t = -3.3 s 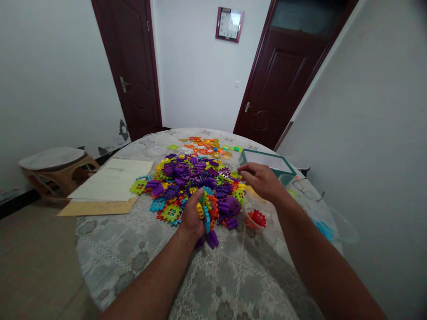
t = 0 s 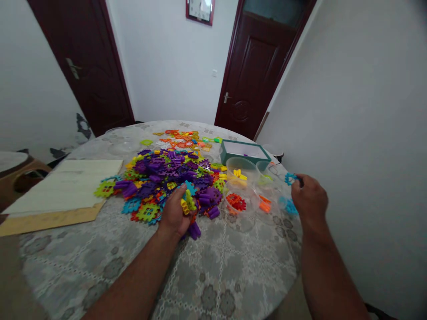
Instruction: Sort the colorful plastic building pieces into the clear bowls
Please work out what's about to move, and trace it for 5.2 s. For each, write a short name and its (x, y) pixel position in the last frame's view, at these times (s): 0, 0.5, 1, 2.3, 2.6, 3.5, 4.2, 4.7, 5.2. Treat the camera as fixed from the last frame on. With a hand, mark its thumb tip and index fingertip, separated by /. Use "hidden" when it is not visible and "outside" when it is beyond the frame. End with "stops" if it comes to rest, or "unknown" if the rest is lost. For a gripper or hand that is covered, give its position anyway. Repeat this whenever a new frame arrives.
handful of colorful building pieces: (189, 200) (190, 201) (193, 199) (200, 218) (201, 215) (203, 205) (204, 211) hidden hidden
small lime green gear: (189, 202) (193, 205) (201, 200) hidden hidden hidden hidden hidden hidden
solid blue square piece: (190, 188) (191, 189) (194, 191) (208, 205) (220, 198) (295, 182) hidden hidden hidden
yellow tube connector: hidden hidden hidden hidden (206, 208) (208, 198) (212, 204) (238, 173) hidden
yellow tube connector: hidden hidden (191, 209) (198, 221) (198, 220) (200, 214) (201, 216) (198, 207) (206, 199)
left hand: (188, 185)/(188, 189) (190, 186)/(188, 192) (195, 187)/(193, 190) (208, 210)/(212, 204) (208, 211)/(213, 201) (212, 198)/(209, 197) (212, 197)/(211, 202) (202, 203)/(204, 193) (209, 200)/(205, 188)
right hand: (297, 181)/(296, 176) (231, 203)/(225, 195) (210, 203)/(203, 197) (216, 202)/(211, 195) (227, 195)/(226, 190) (303, 182)/(301, 178) (218, 210)/(213, 201) (242, 176)/(240, 170) (239, 174)/(234, 170)

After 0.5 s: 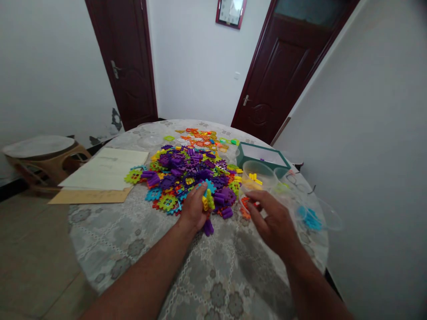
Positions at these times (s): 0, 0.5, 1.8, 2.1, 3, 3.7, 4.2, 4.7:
handful of colorful building pieces: (208, 197) (211, 196) (217, 215) (217, 212) (220, 203) (221, 209) hidden hidden
small lime green gear: (210, 201) (220, 198) hidden hidden hidden hidden hidden hidden
solid blue square piece: (210, 186) (213, 188) (226, 203) (238, 198) (319, 194) hidden hidden hidden
yellow tube connector: hidden hidden hidden (223, 206) (225, 197) (229, 203) (256, 176) hidden
yellow tube connector: hidden (209, 204) (215, 217) (214, 216) (216, 211) (217, 213) (215, 204) (223, 198)
left hand: (210, 182)/(206, 188) (215, 184)/(211, 187) (225, 208)/(228, 203) (225, 209)/(230, 201) (229, 197)/(225, 196) (230, 196)/(228, 201) (220, 200)/(222, 191) (227, 198)/(223, 186)
right hand: (250, 205)/(244, 196) (228, 202)/(222, 195) (233, 202)/(228, 194) (246, 196)/(244, 192) (329, 196)/(326, 191) (236, 210)/(231, 200) (261, 180)/(259, 174) (259, 177)/(254, 173)

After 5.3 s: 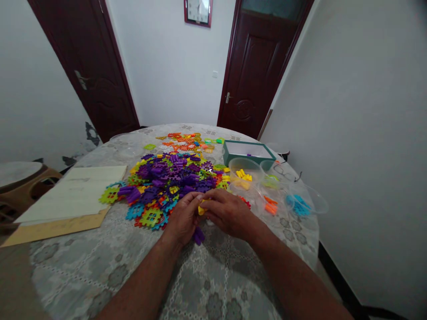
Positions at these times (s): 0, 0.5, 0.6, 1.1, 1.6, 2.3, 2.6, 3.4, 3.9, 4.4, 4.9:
yellow tube connector: (202, 209) (251, 171) (258, 169) hidden hidden hidden hidden hidden hidden hidden hidden
bunch of purple, green and blue pieces: hidden hidden hidden hidden hidden (134, 196) (142, 202) (162, 210) (174, 215) (181, 213) (185, 213)
left hand: (206, 196)/(205, 197) (203, 197)/(201, 196) (201, 196)/(199, 195) (167, 190)/(164, 187) (149, 226)/(135, 208) (143, 192)/(132, 188) (153, 201)/(141, 195) (169, 209)/(155, 202) (179, 212)/(174, 205) (187, 211)/(185, 200) (192, 208)/(186, 197)
right hand: (204, 213)/(198, 208) (252, 172)/(252, 169) (260, 172)/(258, 166) (265, 174)/(256, 170) (196, 249)/(193, 236) (191, 252)/(188, 229) (186, 251)/(189, 232) (175, 269)/(179, 241) (178, 252)/(181, 239) (188, 244)/(183, 230) (194, 232)/(186, 225)

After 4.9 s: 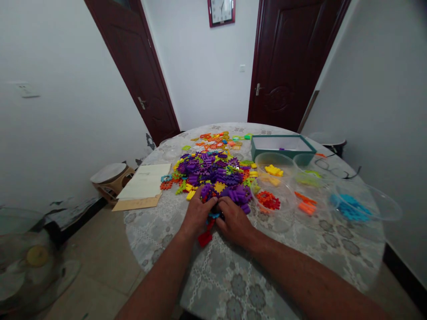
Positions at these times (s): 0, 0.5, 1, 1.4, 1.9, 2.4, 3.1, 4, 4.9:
bunch of purple, green and blue pieces: (212, 201) (210, 197) (210, 189) (208, 191) (208, 191) (203, 187) hidden (213, 194) (212, 192)
blue ring gear: hidden hidden (216, 189) (213, 197) (215, 195) (221, 186) (343, 176) hidden hidden
left hand: (217, 197)/(213, 187) (209, 187)/(203, 182) (208, 179)/(208, 174) (209, 181)/(206, 174) (206, 180)/(206, 175) (205, 179)/(202, 169) unknown
right hand: (220, 218)/(214, 211) (219, 207)/(214, 201) (226, 200)/(220, 187) (223, 201)/(216, 194) (226, 198)/(219, 194) (231, 192)/(229, 189) (359, 180)/(359, 177) (222, 186)/(218, 176) (230, 182)/(228, 173)

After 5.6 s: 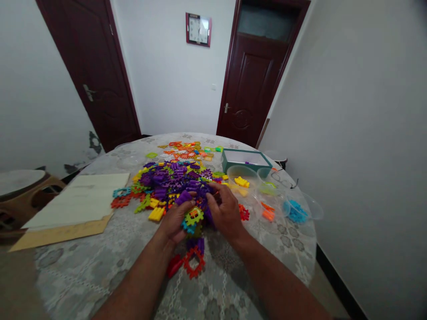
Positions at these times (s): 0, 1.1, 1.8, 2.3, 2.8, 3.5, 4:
purple building piece: (209, 191) (224, 159) hidden hidden hidden hidden hidden
flat purple piece: hidden hidden (209, 189) (237, 154) hidden hidden hidden
lime green square piece: (194, 216) (195, 217) (196, 211) (194, 208) (195, 210) (200, 217) (206, 223)
right hand: (209, 196)/(208, 187) (217, 185)/(214, 185) (214, 190)/(210, 187) (243, 152)/(241, 147) (203, 217)/(197, 214) (195, 230)/(197, 222) (212, 212)/(207, 215)

